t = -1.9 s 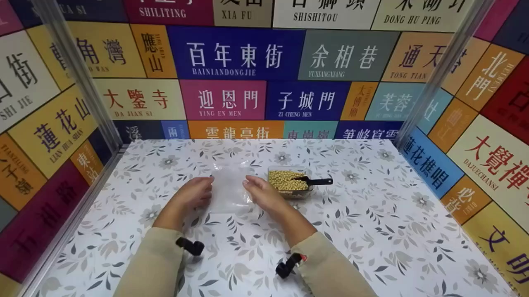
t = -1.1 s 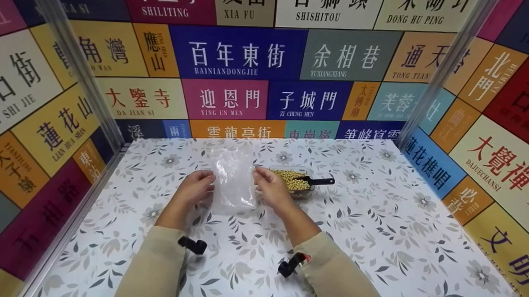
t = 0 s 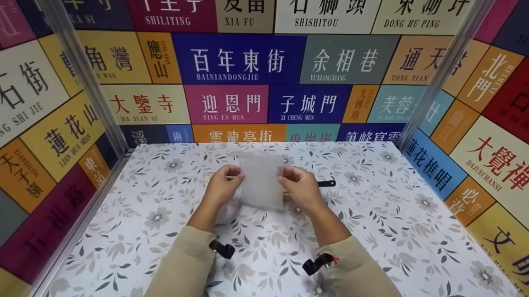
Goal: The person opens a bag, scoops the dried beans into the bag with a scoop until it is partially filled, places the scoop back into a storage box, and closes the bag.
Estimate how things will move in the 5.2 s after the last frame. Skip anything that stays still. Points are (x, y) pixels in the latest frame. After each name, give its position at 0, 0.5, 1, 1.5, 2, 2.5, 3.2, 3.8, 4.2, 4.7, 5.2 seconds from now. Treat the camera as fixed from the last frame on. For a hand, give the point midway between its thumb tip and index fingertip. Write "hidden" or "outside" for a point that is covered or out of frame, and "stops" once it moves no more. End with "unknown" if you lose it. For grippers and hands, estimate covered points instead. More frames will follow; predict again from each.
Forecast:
translucent plastic zip bag: (262, 181) (265, 185) (269, 188) (275, 188) stops
left hand: (248, 168) (253, 164) (269, 161) (278, 156) (278, 156) (278, 156) (280, 157) (280, 163) (279, 162) (277, 162) (275, 163)
right hand: (284, 170) (287, 166) (288, 160) (288, 154) (285, 155) (282, 155) (279, 160) stops

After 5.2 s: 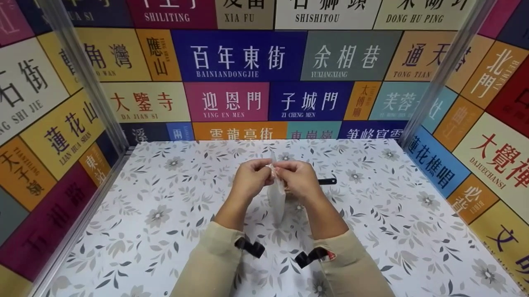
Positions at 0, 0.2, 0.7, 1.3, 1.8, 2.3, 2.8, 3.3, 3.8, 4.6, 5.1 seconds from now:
translucent plastic zip bag: (276, 190) (276, 187) (273, 183) (272, 182) (273, 182) (275, 184) (273, 185) (265, 182) (253, 179) stops
black plastic scoop: (326, 181) (326, 181) (326, 181) (326, 181) (326, 181) (326, 181) (326, 181) (326, 181) (326, 181) (310, 179) (307, 180)
left hand: (276, 161) (274, 160) (270, 160) (262, 162) (265, 158) (280, 166) (280, 167) (272, 166) (258, 163) stops
right hand: (281, 162) (284, 161) (292, 157) (297, 158) (295, 158) (295, 158) (295, 157) (302, 154) (320, 159) (318, 177) (319, 176)

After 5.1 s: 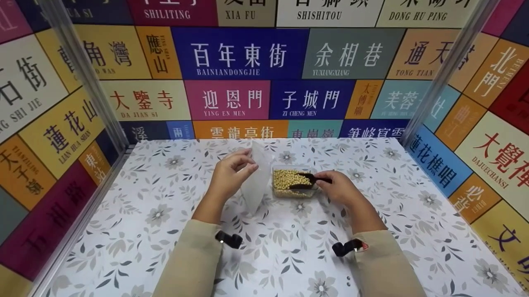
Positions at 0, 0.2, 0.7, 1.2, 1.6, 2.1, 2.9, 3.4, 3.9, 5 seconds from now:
black plastic scoop: (310, 180) (308, 179) (308, 171) (306, 165) (295, 154) (273, 145) (270, 142) (271, 139) (295, 144) (313, 170)
left hand: (261, 161) (261, 161) (261, 161) (259, 160) (256, 159) (256, 157) (251, 154) stops
right hand: (320, 175) (321, 174) (323, 168) (322, 163) (312, 150) (291, 138) (285, 136) (286, 134) (311, 139) (327, 164)

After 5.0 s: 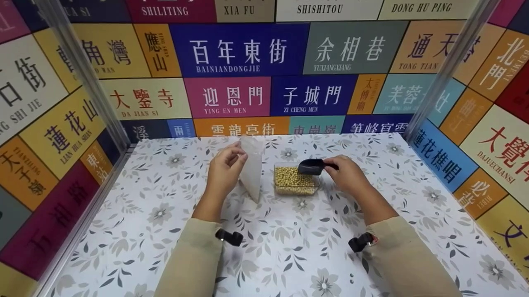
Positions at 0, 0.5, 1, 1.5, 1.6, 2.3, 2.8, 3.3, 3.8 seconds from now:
black plastic scoop: (315, 167) (310, 168) (304, 173) (301, 173) (301, 173) (297, 174) (297, 174) (296, 173) (304, 169)
right hand: (329, 161) (323, 162) (315, 167) (311, 167) (310, 167) (306, 170) (307, 169) (312, 166) (321, 164)

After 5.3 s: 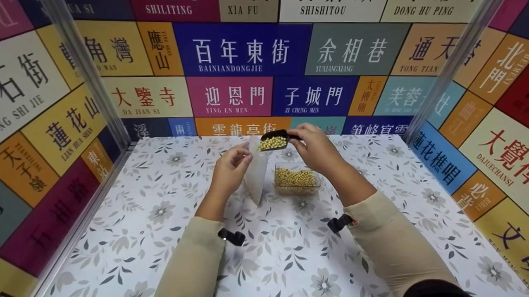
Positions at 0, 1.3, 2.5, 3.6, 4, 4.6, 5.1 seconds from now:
black plastic scoop: (276, 140) (300, 145) (313, 177) (308, 178) (304, 178) (302, 178) (299, 179)
right hand: (293, 134) (317, 140) (327, 170) (318, 173) (314, 172) (312, 173) (308, 174)

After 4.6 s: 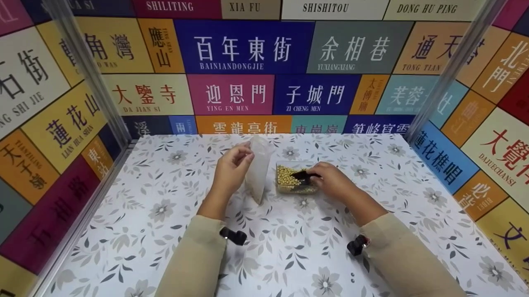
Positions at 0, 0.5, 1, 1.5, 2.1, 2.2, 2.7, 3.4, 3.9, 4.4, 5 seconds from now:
black plastic scoop: (303, 177) (300, 177) (299, 177) (300, 176) (309, 171) (310, 171) (305, 155) (279, 137) (277, 136) (292, 139) (310, 157)
right hand: (313, 172) (309, 173) (310, 170) (313, 170) (324, 167) (325, 166) (322, 150) (295, 130) (293, 130) (309, 133) (325, 150)

